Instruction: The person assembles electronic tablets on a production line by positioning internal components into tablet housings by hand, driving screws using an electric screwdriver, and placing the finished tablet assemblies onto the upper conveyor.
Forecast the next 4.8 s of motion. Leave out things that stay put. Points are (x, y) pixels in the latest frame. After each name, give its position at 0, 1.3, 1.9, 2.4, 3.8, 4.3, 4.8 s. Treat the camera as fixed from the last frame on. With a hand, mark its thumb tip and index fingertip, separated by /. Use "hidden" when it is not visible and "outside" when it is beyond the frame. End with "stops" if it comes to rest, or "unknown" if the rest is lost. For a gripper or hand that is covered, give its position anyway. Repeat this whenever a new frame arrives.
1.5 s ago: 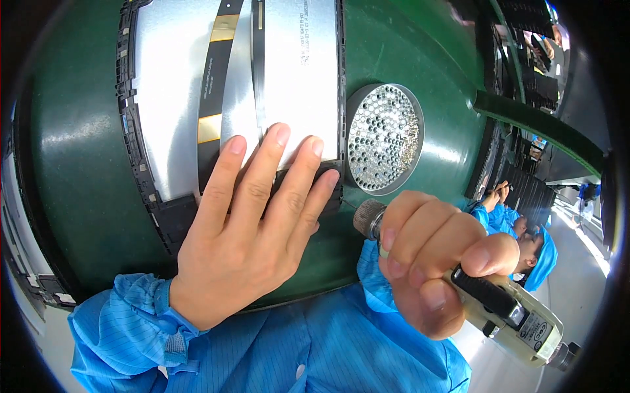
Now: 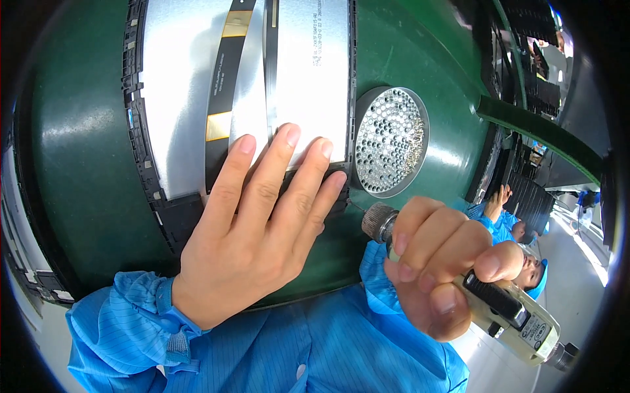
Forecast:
beige electric screwdriver: (494, 305) (524, 281) (535, 208) (531, 200) (466, 362) (512, 322) (514, 249)
black tablet housing with silver plate: hidden (256, 74) (256, 51) (249, 57) (232, 83) (249, 80) (248, 75)
right hand: (440, 307)/(498, 266) (497, 301)/(537, 232) (502, 178)/(524, 142) (500, 178)/(517, 138) (393, 358)/(445, 323) (481, 315)/(526, 282) (502, 244)/(525, 217)

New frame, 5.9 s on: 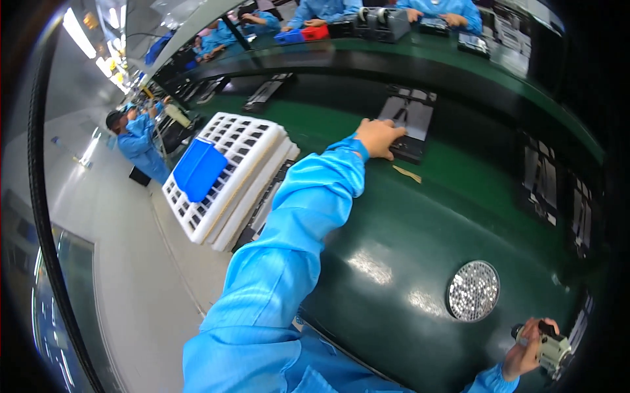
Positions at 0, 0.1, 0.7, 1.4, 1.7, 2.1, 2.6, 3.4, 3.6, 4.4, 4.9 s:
beige electric screwdriver: (547, 346) (549, 346) (545, 356) (541, 300) (539, 298) (550, 328) (553, 331) (554, 334) (555, 328) stops
black tablet housing with silver plate: (407, 120) (404, 120) (399, 103) (391, 104) (388, 104) (385, 105) (384, 113) stops
black tablet housing with silver plate: (539, 177) (539, 177) (539, 177) (539, 177) (539, 177) (539, 177) (539, 177) (474, 225) (439, 257) (430, 257) (430, 254)
left hand: (388, 158)/(403, 132) (387, 157)/(403, 132) (378, 132)/(391, 117) unknown
right hand: (537, 330)/(549, 318) (538, 329)/(549, 316) (532, 330)/(545, 325) (529, 298)/(542, 286) (526, 295)/(541, 282) (538, 313)/(552, 307) (540, 316)/(553, 309) (539, 319)/(554, 309) (539, 314)/(552, 303) stops

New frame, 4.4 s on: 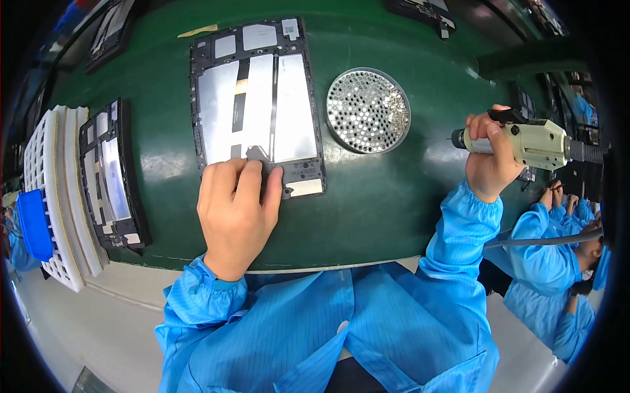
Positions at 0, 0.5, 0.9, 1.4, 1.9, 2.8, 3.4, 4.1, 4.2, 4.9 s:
beige electric screwdriver: (524, 142) (524, 144) (524, 145) (523, 147) (527, 144) (524, 146) (524, 148) (505, 164) (491, 153) (533, 154)
black tablet housing with silver plate: (256, 110) (256, 107) (257, 110) (258, 112) (257, 111) (259, 110) (256, 117) (236, 115) stops
left hand: (266, 178)/(259, 164) (274, 185)/(266, 156) (246, 194)/(258, 173) (268, 197)/(272, 152) (269, 221)/(295, 208) (284, 194)/(297, 178) (293, 214)/(299, 198) (94, 239)/(67, 231) (72, 236)/(51, 232) (145, 282)/(94, 235)
right hand: (493, 127)/(496, 105) (494, 129)/(496, 105) (495, 130)/(497, 107) (493, 131)/(496, 106) (496, 131)/(496, 106) (494, 130)/(494, 105) (494, 134)/(495, 107) (500, 140)/(491, 124) (440, 135)/(458, 121) (499, 138)/(504, 105)

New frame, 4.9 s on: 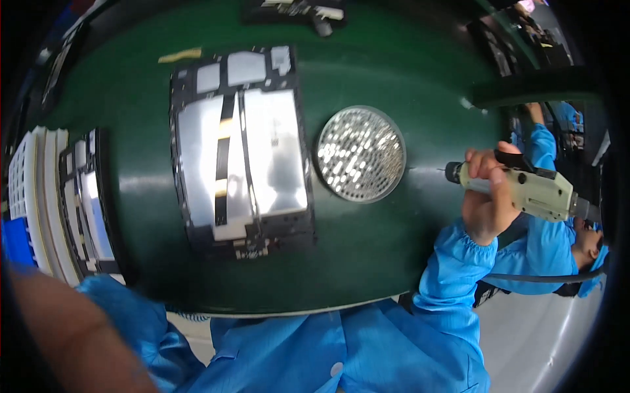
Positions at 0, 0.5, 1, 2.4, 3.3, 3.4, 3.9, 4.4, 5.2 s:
beige electric screwdriver: (527, 190) (533, 155) (506, 209) (463, 223) (460, 212) (493, 212) (487, 197) (489, 200) (422, 241)
black tablet housing with silver plate: (241, 152) (253, 129) (265, 108) (259, 120) (258, 120) (255, 115) (260, 111) (259, 110) (254, 114)
left hand: (141, 341)/(83, 305) (281, 236)/(299, 219) (312, 221)/(316, 201) (317, 228)/(331, 214) (319, 227)/(331, 214) (313, 226)/(328, 213) (310, 227)/(324, 215) (307, 227)/(316, 216) (300, 242)/(301, 227)
right hand: (496, 175)/(501, 141) (500, 140)/(507, 102) (451, 213)/(473, 179) (400, 241)/(436, 204) (400, 235)/(424, 194) (454, 222)/(479, 186) (446, 202)/(462, 166) (444, 201)/(464, 171) (348, 252)/(380, 214)

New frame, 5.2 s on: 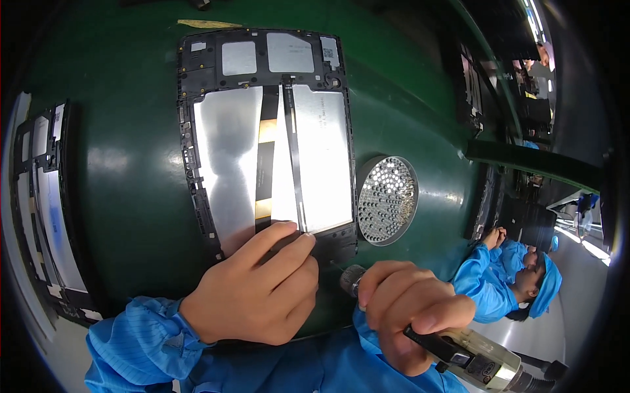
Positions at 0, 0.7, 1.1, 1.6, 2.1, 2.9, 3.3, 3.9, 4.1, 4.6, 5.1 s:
beige electric screwdriver: (455, 347) (481, 316) (507, 294) (504, 287) (495, 276) (489, 268) (486, 269) (489, 269) (488, 270) stops
black tablet housing with silver plate: (271, 152) (288, 151) (292, 163) (348, 190) (365, 85) outside stops
black tablet housing with silver plate: outside outside outside outside outside hidden hidden (352, 257) (330, 238) (348, 243) (336, 234)
left hand: (299, 295)/(301, 280) (314, 263)/(326, 252) (298, 275)/(300, 267) (292, 267)/(302, 252) (238, 187)/(276, 151) unknown
right hand: (382, 340)/(428, 325) (431, 319)/(466, 293) (485, 286)/(506, 265) (480, 276)/(500, 255) (474, 263)/(490, 247) (472, 253)/(480, 239) (467, 252)/(481, 243) (466, 254)/(485, 241) (467, 258)/(484, 239) (466, 257)/(484, 241) (466, 261)/(483, 244)

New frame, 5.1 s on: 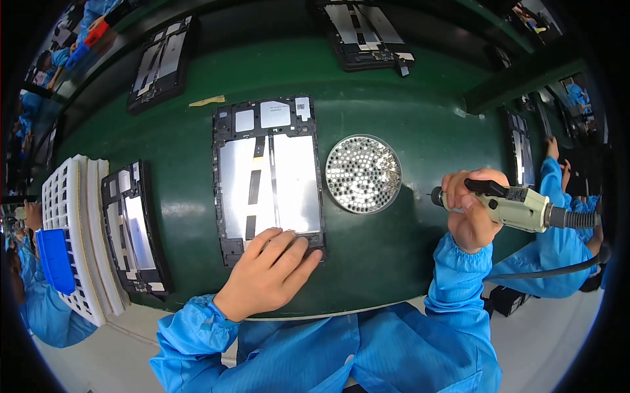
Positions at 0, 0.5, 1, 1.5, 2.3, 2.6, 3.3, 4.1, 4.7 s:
beige electric screwdriver: (504, 206) (505, 203) (507, 226) (456, 192) (455, 207) (388, 245) (373, 240) (382, 245) (379, 242)
black tablet housing with silver plate: (268, 182) (265, 181) (265, 168) (262, 158) (261, 162) stops
left hand: (295, 264)/(305, 250) (300, 271)/(306, 261) (302, 265)/(318, 253) (309, 253)/(328, 240) (315, 251)/(330, 238) (316, 251)/(328, 240) stops
right hand: (466, 200)/(477, 172) (466, 197)/(476, 171) (464, 221)/(482, 183) (413, 203)/(422, 164) (429, 215)/(457, 179) (356, 257)/(377, 224) (340, 256)/(360, 225) (347, 259)/(368, 226) (346, 255)/(368, 222)

